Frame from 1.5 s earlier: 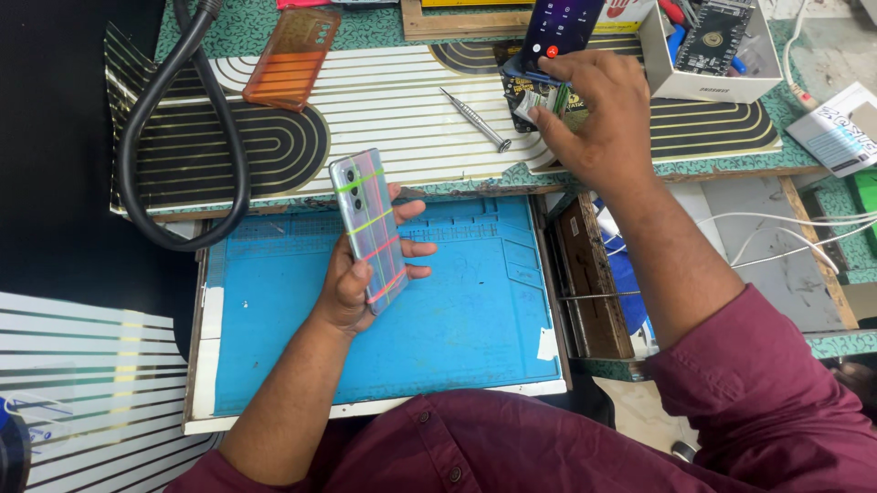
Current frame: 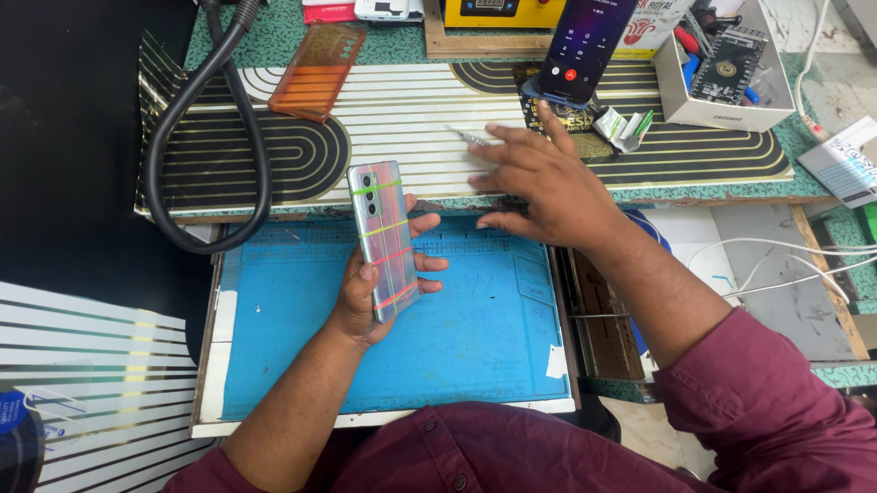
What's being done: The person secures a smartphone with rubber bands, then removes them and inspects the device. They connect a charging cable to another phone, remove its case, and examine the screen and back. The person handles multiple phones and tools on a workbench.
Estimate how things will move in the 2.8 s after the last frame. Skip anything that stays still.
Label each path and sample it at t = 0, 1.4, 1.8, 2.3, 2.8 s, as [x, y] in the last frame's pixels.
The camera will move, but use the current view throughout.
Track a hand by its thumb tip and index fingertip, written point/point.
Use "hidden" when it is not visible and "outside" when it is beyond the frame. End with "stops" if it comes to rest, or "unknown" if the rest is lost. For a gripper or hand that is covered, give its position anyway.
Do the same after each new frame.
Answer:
small silver screwdriver: [473, 140] [519, 135] stops
clear plastic film: hidden [533, 125] [529, 130] outside outside
left hand: [370, 270]/[408, 201] [364, 263]/[409, 198] [353, 258]/[407, 196] stops
right hand: [482, 225]/[479, 186] [531, 142]/[536, 105] [530, 120]/[539, 112] outside outside

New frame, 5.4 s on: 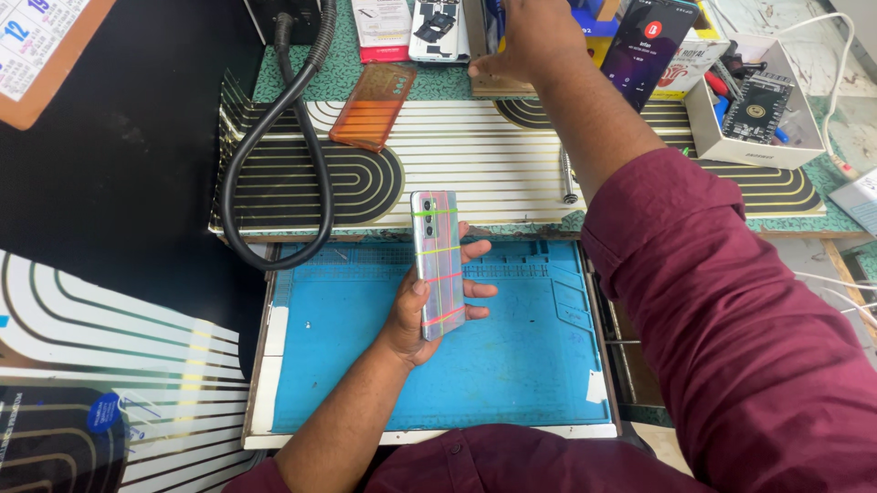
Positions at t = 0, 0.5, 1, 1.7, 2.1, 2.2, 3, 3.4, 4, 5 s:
black and gold screen protector sheet: [609, 169] [609, 169] [609, 169] [609, 169] [609, 169] [609, 169] [609, 169] [594, 164] [600, 169] [581, 165]
dark blue-edged smartphone: [647, 52] [647, 52] [647, 52] [647, 52] [648, 79] [643, 79] stops
left hand: [421, 284]/[462, 228] [421, 285]/[462, 227] [419, 282]/[457, 227] [412, 284]/[452, 228] [416, 286]/[455, 229] [417, 286]/[455, 229] [404, 282]/[458, 227] stops
right hand: [475, 73]/outside [464, 52]/outside [480, 60]/[511, 23] [631, 162]/[642, 151] [613, 141]/[675, 71] [605, 146]/[661, 76] [595, 187]/[608, 150] [568, 224]/[582, 175] [561, 247]/[579, 198] [567, 184]/[590, 141]

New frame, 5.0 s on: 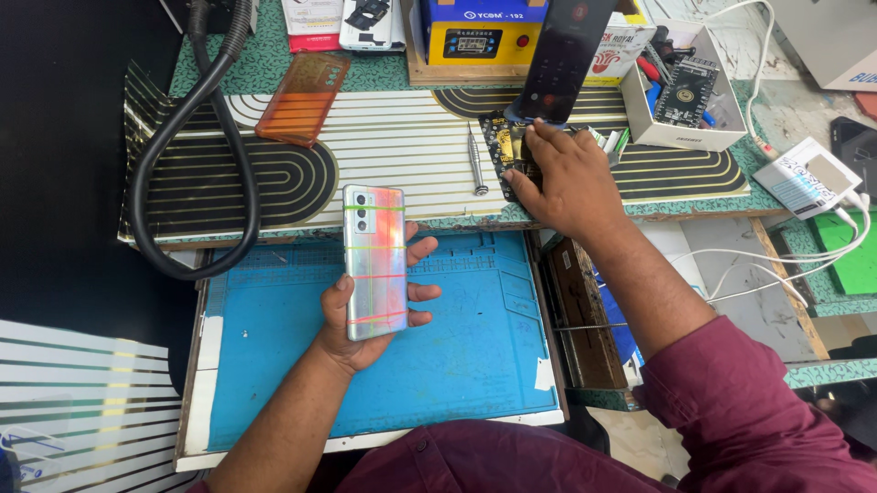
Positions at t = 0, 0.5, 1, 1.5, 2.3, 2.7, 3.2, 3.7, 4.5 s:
silver phone wrapped in rubber bands: [375, 262] [374, 262] [374, 262] [375, 262] [382, 267] [374, 273] [401, 224] [393, 180] [419, 157]
black and gold screen protector sheet: [518, 153] [514, 156] [518, 168] [523, 175] [555, 144] [541, 153] [524, 169] [540, 167] [509, 206]
left hand: [345, 278]/[409, 225] [346, 277]/[408, 227] [346, 277]/[406, 226] [347, 279]/[406, 227] [357, 290]/[412, 232] [348, 294]/[406, 233] [415, 270]/[380, 192] [399, 214]/[350, 140] [428, 195]/[428, 148]
right hand: [509, 173]/[530, 129] [507, 187]/[511, 146] [516, 213]/[512, 164] [528, 230]/[521, 183] [586, 176]/[567, 120] [583, 180]/[568, 118] [555, 185]/[552, 118] [555, 182]/[546, 130] [533, 219]/[514, 182]

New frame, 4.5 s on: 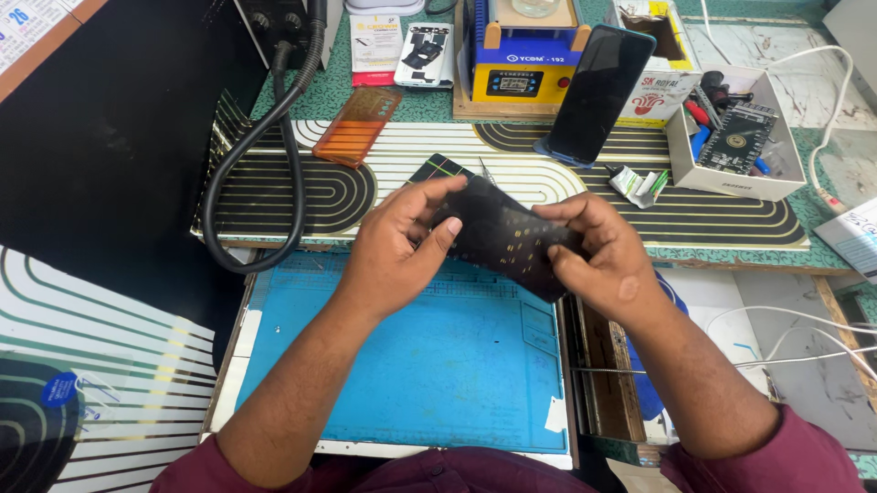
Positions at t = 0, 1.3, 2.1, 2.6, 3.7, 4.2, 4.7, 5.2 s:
silver phone wrapped in rubber bands: [433, 173] [433, 173] [433, 173] [433, 173] [433, 173] [433, 173] [433, 173] [457, 199]
black and gold screen protector sheet: [507, 237] [455, 17] hidden hidden hidden hidden hidden hidden
white phone back panel with black patches: [425, 55] hidden hidden [439, 44] [421, 131] [402, 144] [404, 155] [404, 155]
left hand: [454, 223]/[458, 182] [438, 14]/[416, 9] [480, 18]/[464, 31] [447, 63]/[404, 19] [424, 171]/[357, 74] [414, 190]/[348, 109] [418, 261]/[414, 180] [459, 266]/[470, 225]
right hand: [557, 253]/[540, 216] [551, 226]/[540, 202] [549, 227]/[540, 210] [552, 229]/[543, 212] [547, 235]/[538, 217] [545, 240]/[534, 220] stops

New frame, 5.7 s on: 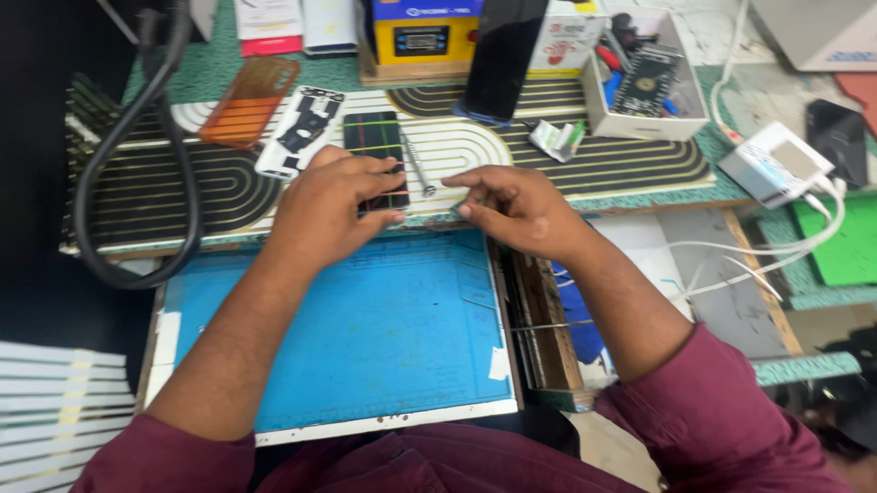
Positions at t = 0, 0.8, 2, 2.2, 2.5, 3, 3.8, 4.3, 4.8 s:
black iPhone in a dark case: [837, 140] [837, 140] [837, 140] [837, 140] [837, 140] [837, 140] [834, 143] [796, 177] [604, 350]
wooden drawer with green front: [678, 294] [678, 294] [670, 307] [679, 327] [653, 327] stops
left hand: [399, 221]/[401, 181] [373, 283]/[382, 246] [363, 282]/[379, 242] [364, 280]/[380, 241] [365, 280]/[379, 241] [367, 284]/[382, 246] [359, 294]/[378, 257] [351, 297]/[380, 259] [363, 301]/[374, 258]
right hand: [465, 212]/[448, 185] [519, 151]/[514, 148] [547, 403]/[601, 399] [565, 440]/[600, 421] [689, 324]/[692, 319] outside [784, 166]/[831, 165] unknown

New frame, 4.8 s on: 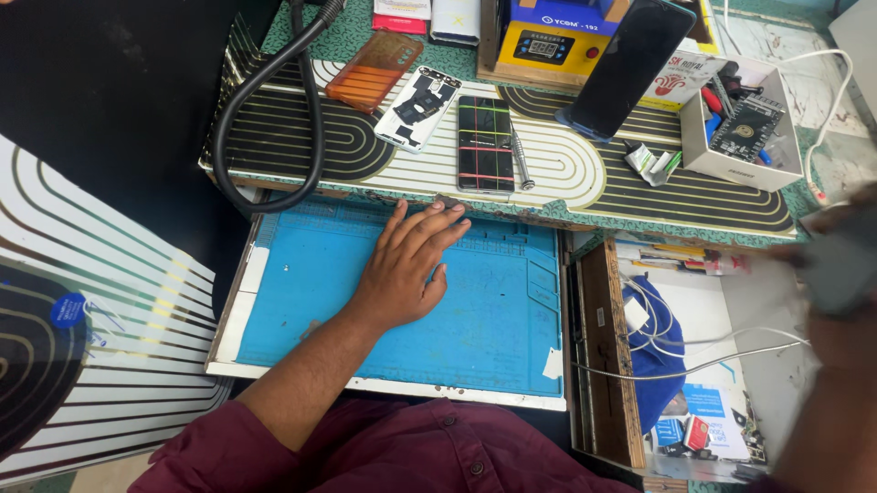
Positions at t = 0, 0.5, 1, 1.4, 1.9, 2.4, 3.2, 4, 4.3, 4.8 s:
black iPhone in a dark case: [843, 267] [502, 286] [480, 285] [448, 266] [452, 274] [427, 265] [491, 296] [505, 297] [505, 301] [489, 310]
white charging cable: [754, 330] [754, 330] [754, 330] [735, 310] [726, 304] [727, 308] [707, 314] stops
left hand: [441, 264]/[465, 226] [450, 271]/[472, 226] [453, 323]/[447, 232] [413, 293]/[403, 209] [416, 302]/[414, 212] [391, 287]/[391, 206] [446, 297]/[468, 274] [461, 294]/[488, 273] [462, 302]/[490, 285] [459, 278]/[473, 289]
right hand: [806, 284]/[840, 190] [508, 345]/[506, 256] [509, 337]/[508, 250] [531, 291]/[528, 265] [535, 299]/[539, 284] [531, 304]/[533, 276] [488, 352]/[500, 241] [493, 352]/[502, 261] [495, 358]/[502, 265] [492, 352]/[493, 265]

